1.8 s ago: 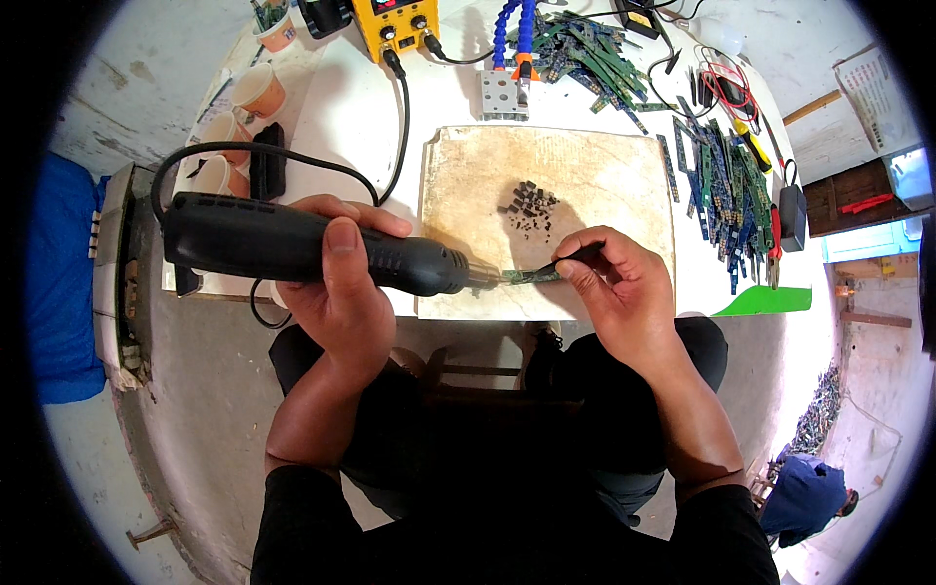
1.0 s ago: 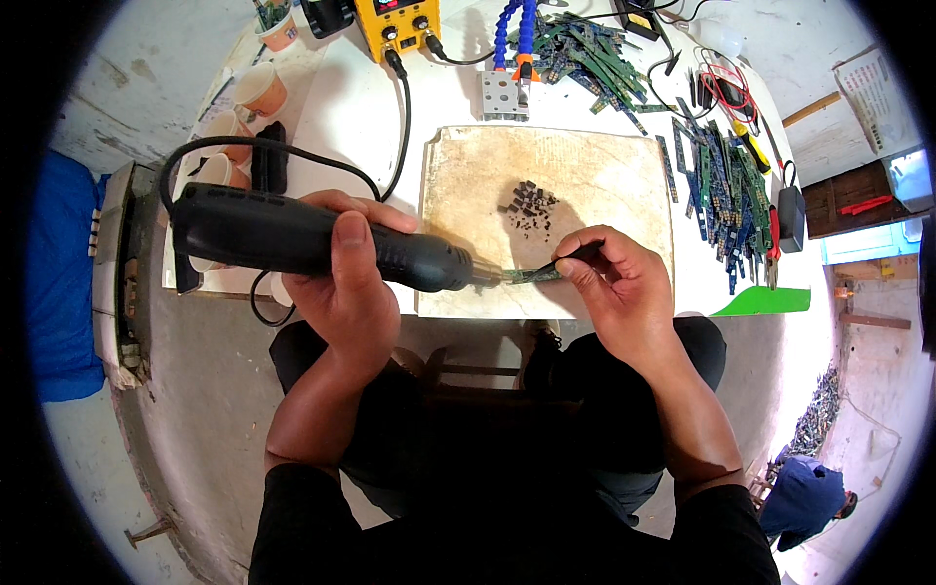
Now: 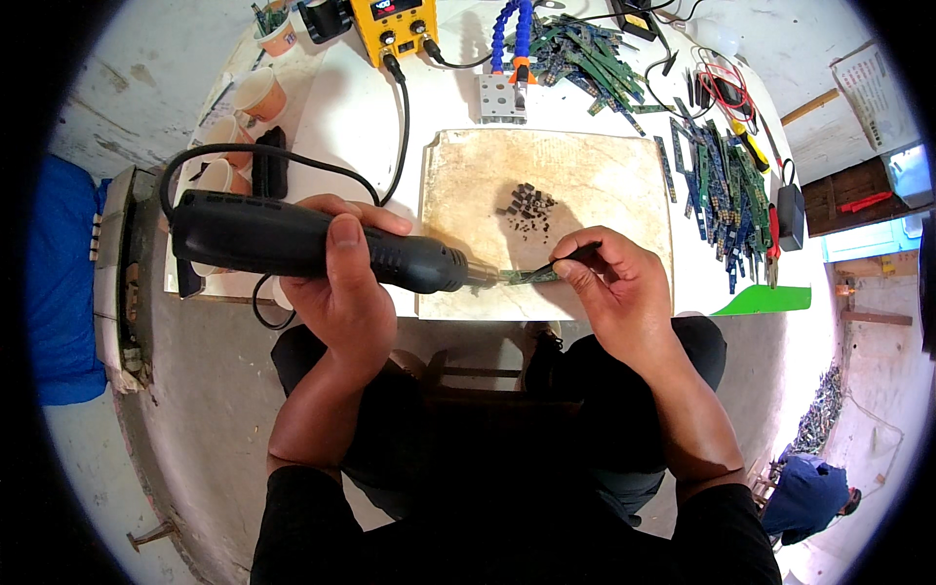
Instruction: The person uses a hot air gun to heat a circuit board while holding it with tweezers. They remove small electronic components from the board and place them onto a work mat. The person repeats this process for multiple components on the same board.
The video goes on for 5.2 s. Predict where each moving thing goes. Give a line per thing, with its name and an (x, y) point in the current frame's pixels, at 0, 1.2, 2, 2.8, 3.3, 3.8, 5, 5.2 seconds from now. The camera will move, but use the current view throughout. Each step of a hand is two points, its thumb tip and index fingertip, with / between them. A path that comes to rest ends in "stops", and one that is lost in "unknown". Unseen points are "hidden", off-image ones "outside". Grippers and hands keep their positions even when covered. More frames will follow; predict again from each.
right hand: (561, 267)/(562, 255) (561, 267)/(561, 257) (561, 270)/(562, 262) (558, 269)/(560, 257) (559, 269)/(559, 257) (559, 271)/(560, 261) (557, 285)/(552, 275) (559, 285)/(554, 275)

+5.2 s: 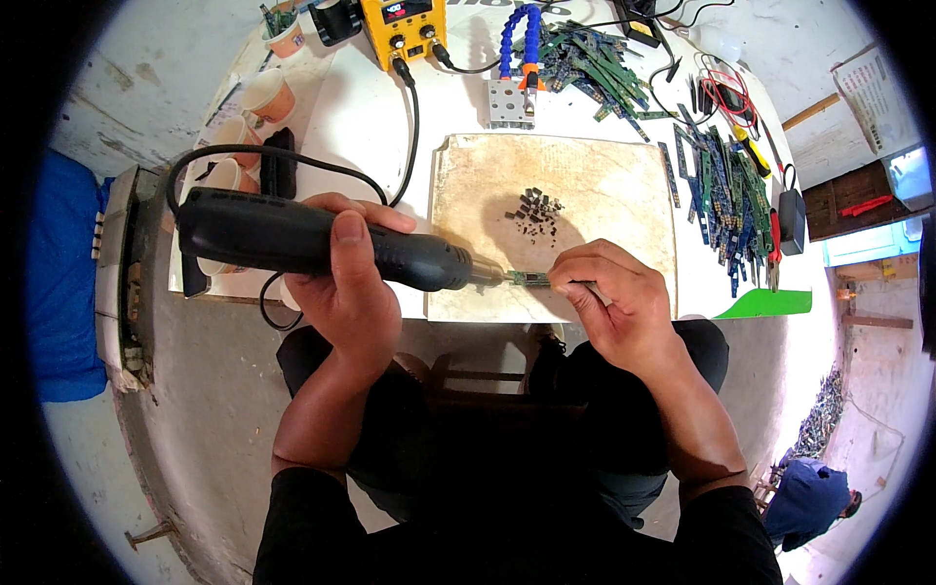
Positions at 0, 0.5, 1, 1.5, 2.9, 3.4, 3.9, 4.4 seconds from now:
black hot air gun: (333, 244) (336, 244) (342, 241) (345, 240) (357, 242) (370, 235) (363, 234) (361, 231)
black tweezers: (563, 281) (575, 242) (565, 244) (587, 231) (582, 254) stops
left hand: (345, 214)/(353, 203) (347, 216)/(357, 202) (345, 210)/(354, 198) (347, 209)/(354, 197) (363, 211)/(372, 201) (380, 207)/(389, 195) (378, 202)/(389, 195) (376, 200)/(388, 194)
right hand: (566, 288)/(562, 278) (580, 247)/(582, 237) (569, 250)/(569, 237) (588, 239)/(586, 231) (584, 260)/(583, 252) stops

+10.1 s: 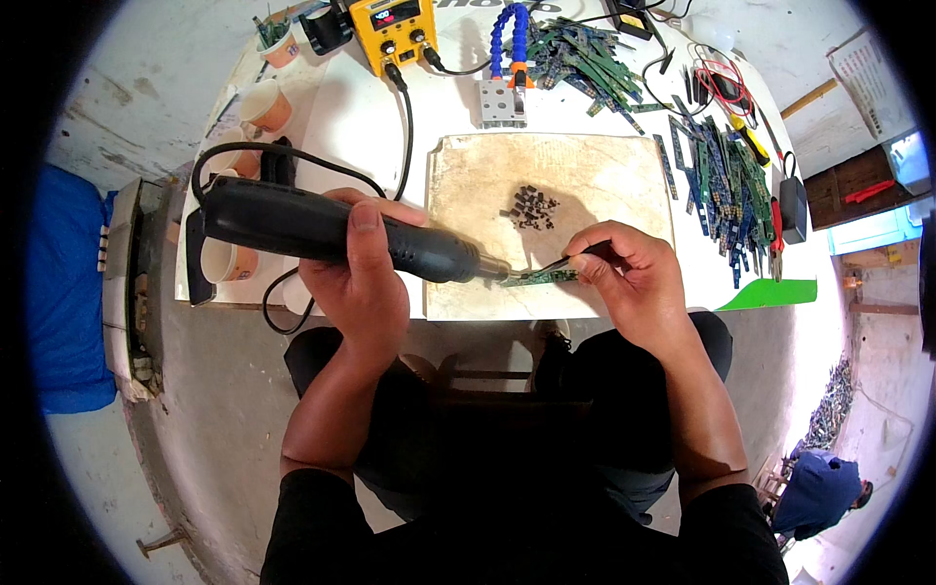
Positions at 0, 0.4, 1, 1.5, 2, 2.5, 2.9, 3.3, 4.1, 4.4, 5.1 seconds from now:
black tweezers: (572, 257) (572, 258) (570, 259) (573, 226) (567, 211) (587, 252) (580, 258) (579, 259) (579, 258) (578, 259) (587, 242)
right hand: (578, 263)/(576, 256) (578, 264)/(576, 257) (578, 265)/(576, 258) (581, 231)/(579, 221) (569, 216)/(570, 208) (589, 257)/(592, 249) (584, 261)/(586, 256) (584, 260)/(584, 255) (583, 262)/(585, 257) (584, 261)/(583, 256) (590, 246)/(590, 238)

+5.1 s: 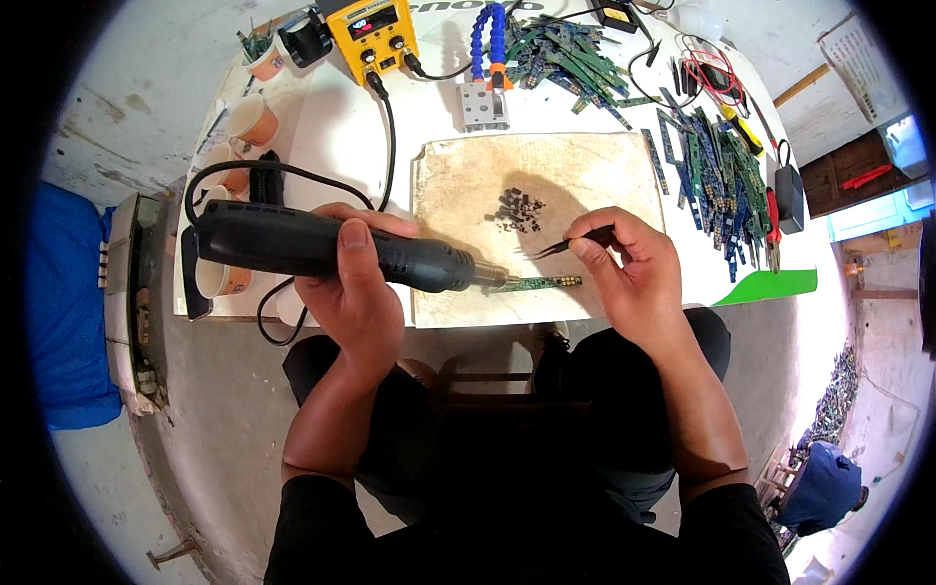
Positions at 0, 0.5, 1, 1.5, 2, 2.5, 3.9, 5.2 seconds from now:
black hot air gun: (342, 252) (342, 250) (343, 251) (347, 253) (368, 254) stops
black tweezers: (573, 243) (590, 222) (618, 215) (607, 222) (585, 258) stops
left hand: (350, 224)/(359, 210) (350, 223)/(359, 211) (345, 223)/(353, 211) (348, 228)/(359, 213) (372, 233)/(378, 213) (377, 232)/(381, 214) stops
right hand: (577, 247)/(577, 239) (593, 225)/(593, 217) (621, 213)/(622, 209) (613, 224)/(609, 218) (587, 259)/(590, 254) stops

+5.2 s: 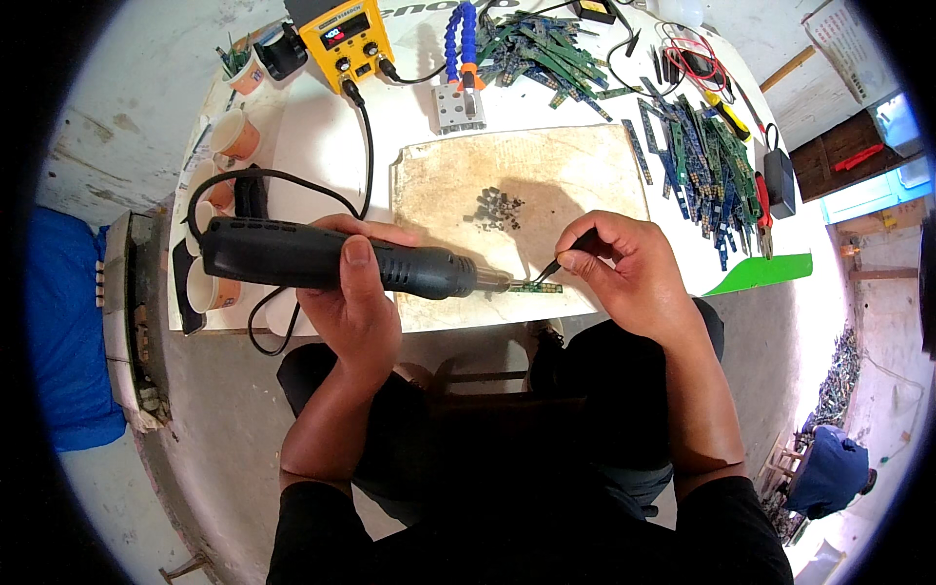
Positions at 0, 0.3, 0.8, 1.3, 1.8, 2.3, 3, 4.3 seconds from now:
black hot air gun: (347, 262) (347, 262) (345, 261) (347, 260) (346, 262) (365, 262) stops
black tweezers: (563, 259) (564, 259) (563, 259) (562, 259) (571, 251) (585, 261) stops
right hand: (566, 259)/(567, 251) (566, 259)/(567, 251) (565, 259)/(566, 251) (564, 259)/(567, 253) (574, 251)/(577, 245) (586, 265)/(589, 260) stops

